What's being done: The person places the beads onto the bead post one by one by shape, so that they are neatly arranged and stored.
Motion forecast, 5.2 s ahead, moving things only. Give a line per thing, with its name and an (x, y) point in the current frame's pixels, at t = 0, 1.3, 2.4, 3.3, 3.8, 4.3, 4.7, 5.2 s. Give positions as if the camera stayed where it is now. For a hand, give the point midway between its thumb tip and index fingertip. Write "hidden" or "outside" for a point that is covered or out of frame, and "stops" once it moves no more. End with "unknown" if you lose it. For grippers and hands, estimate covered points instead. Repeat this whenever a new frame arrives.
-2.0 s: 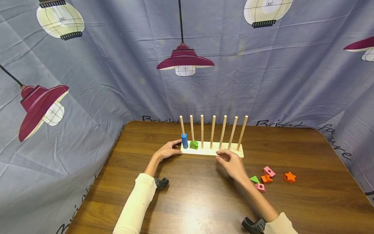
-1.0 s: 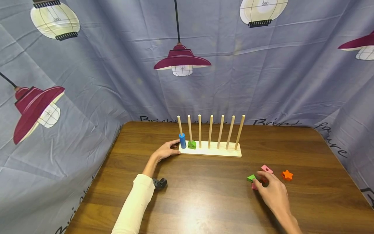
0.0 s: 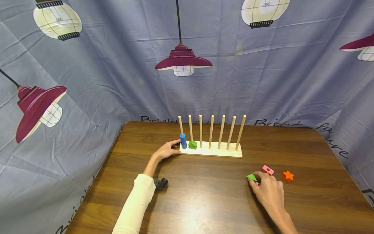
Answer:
green triangle bead: (252, 177) (244, 164) (196, 116) (190, 116) (191, 126) (192, 139) stops
right hand: (255, 178) (249, 165) (200, 116) (193, 116) (194, 125) (196, 138) (196, 139) (208, 142)

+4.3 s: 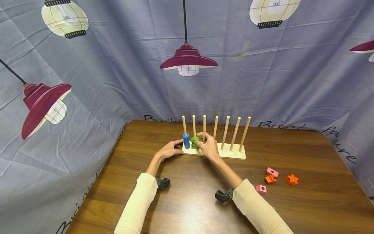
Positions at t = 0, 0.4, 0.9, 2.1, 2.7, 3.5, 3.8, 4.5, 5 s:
pink trapezoid bead: (272, 172) (272, 172) (272, 172) (272, 172) (271, 171) (240, 146) (223, 135) (206, 113) (205, 115)
right hand: (199, 139) (200, 140) (212, 143) (280, 169) (272, 170) (243, 146) (226, 135) (209, 113) (209, 116)

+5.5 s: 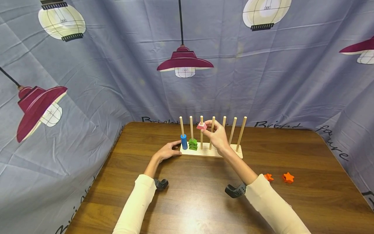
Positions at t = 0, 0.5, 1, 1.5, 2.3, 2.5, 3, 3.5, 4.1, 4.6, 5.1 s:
pink trapezoid bead: (202, 126) (202, 143) (202, 146) stops
pink trapezoid bead: (259, 188) (259, 188) (259, 188) (259, 188) (259, 188) (259, 188) (258, 187) (256, 184) (230, 151) (210, 124) (203, 115)
right hand: (206, 127) (206, 144) (206, 147) (213, 146) (262, 171) (268, 180) (263, 186) (259, 184) (235, 152) (214, 124) (207, 116)

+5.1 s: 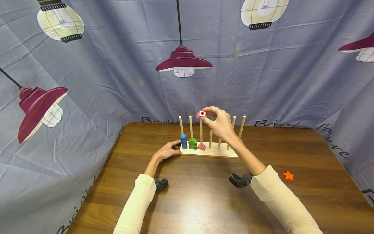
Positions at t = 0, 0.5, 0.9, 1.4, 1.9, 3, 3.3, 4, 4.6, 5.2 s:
pink trapezoid bead: (202, 114) (201, 118) (201, 132) (201, 144) stops
orange star bead: (267, 176) (267, 176) (267, 176) (267, 176) (267, 176) (267, 176) (262, 172) (245, 149) (230, 127) (220, 115)
right hand: (206, 115) (205, 117) (206, 131) (206, 145) (219, 151) (270, 177) (265, 174) (249, 151) (235, 128) (223, 115)

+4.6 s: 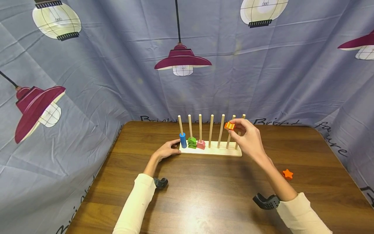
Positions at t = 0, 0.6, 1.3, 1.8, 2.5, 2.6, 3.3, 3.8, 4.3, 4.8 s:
orange star bead: (230, 126) (219, 114) (213, 116) (211, 130) (210, 143) stops
right hand: (234, 127) (222, 114) (215, 115) (214, 130) (213, 144) (213, 144) (228, 147) (268, 154) (290, 170) (284, 170)

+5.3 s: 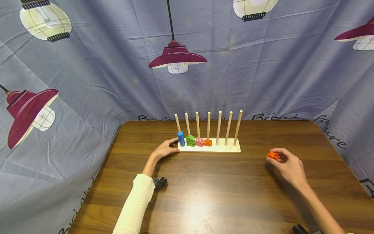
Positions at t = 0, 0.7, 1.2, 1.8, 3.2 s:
orange star bead: (273, 156) (250, 137) (233, 114) (211, 108) (208, 138)
right hand: (274, 155) (252, 137) (233, 113) (213, 108) (212, 138)

